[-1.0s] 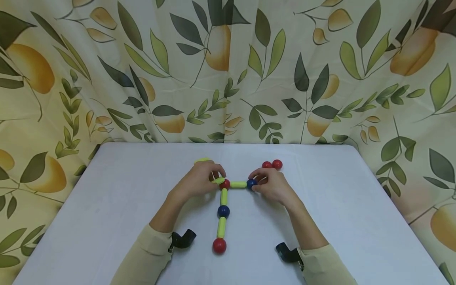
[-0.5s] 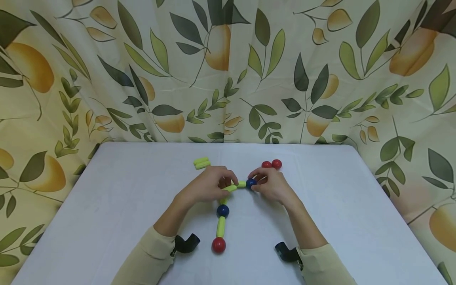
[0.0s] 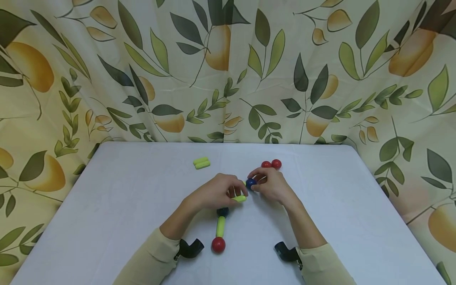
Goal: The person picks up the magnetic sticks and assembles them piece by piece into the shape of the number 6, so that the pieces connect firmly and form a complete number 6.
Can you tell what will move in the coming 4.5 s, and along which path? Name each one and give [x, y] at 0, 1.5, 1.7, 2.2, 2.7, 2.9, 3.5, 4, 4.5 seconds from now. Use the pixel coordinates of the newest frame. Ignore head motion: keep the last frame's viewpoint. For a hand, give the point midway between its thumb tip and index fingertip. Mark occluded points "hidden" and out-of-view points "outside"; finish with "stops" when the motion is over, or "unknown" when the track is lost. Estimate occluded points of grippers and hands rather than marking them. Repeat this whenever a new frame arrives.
yellow-green magnetic stick: [239, 199] [240, 212] stops
left hand: [250, 200] [253, 212] [253, 213] [254, 212] [254, 211] [253, 209] [241, 182] [216, 165] [215, 165]

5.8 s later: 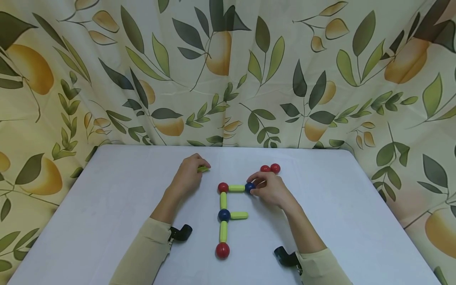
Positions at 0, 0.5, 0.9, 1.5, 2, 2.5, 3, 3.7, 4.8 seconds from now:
yellow-green magnetic stick: [202, 169] [204, 170] [206, 171] [211, 175] [219, 183] [228, 195] [236, 207] [244, 227] [242, 248]
left hand: [214, 170] [214, 170] [216, 171] [223, 175] [232, 183] [240, 195] [249, 208] [256, 228] [255, 248]

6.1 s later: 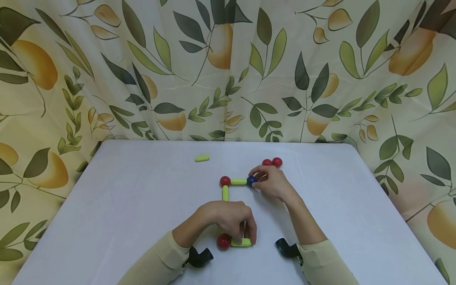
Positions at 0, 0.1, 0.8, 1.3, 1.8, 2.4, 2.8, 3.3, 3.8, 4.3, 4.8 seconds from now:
left hand: [255, 243] [255, 242] [257, 221] [243, 181] [236, 180] stops
right hand: [260, 179] [259, 179] [259, 180] [259, 179] [259, 180] [259, 180] [259, 180] [265, 173] [283, 160] stops

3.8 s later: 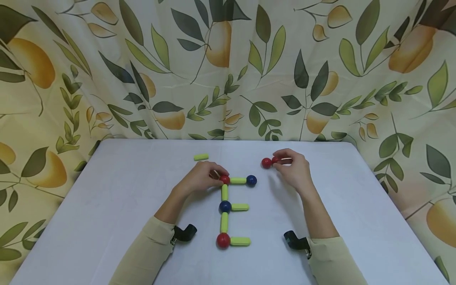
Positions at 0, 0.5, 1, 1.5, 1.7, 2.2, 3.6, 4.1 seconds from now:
red magnetic ball: [276, 161] [276, 161] [276, 161] [277, 161] [277, 161] [279, 167] [260, 199] [258, 204]
right hand: [282, 159] [288, 158] [285, 159] [284, 159] [284, 159] [286, 164] [266, 197] [264, 203]

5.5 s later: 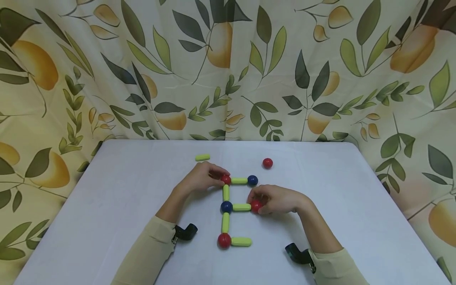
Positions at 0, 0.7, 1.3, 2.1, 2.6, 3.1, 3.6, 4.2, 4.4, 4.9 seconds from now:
left hand: [236, 180] [235, 180] [235, 180] [235, 180] [235, 180] [234, 180] [223, 166] [215, 159] stops
right hand: [261, 208] [261, 210] [261, 207] [263, 175] [261, 179] stops

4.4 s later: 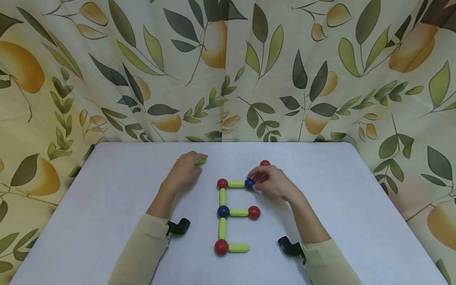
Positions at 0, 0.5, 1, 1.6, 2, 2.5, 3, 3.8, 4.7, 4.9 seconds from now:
yellow-green magnetic stick: [200, 162] [200, 163] [201, 164] [209, 171] [220, 175] [232, 185] [243, 199] [252, 226] [257, 231] [257, 231]
left hand: [212, 163] [211, 163] [211, 164] [221, 169] [232, 176] [243, 185] [254, 197] [263, 221] [266, 225] [266, 225]

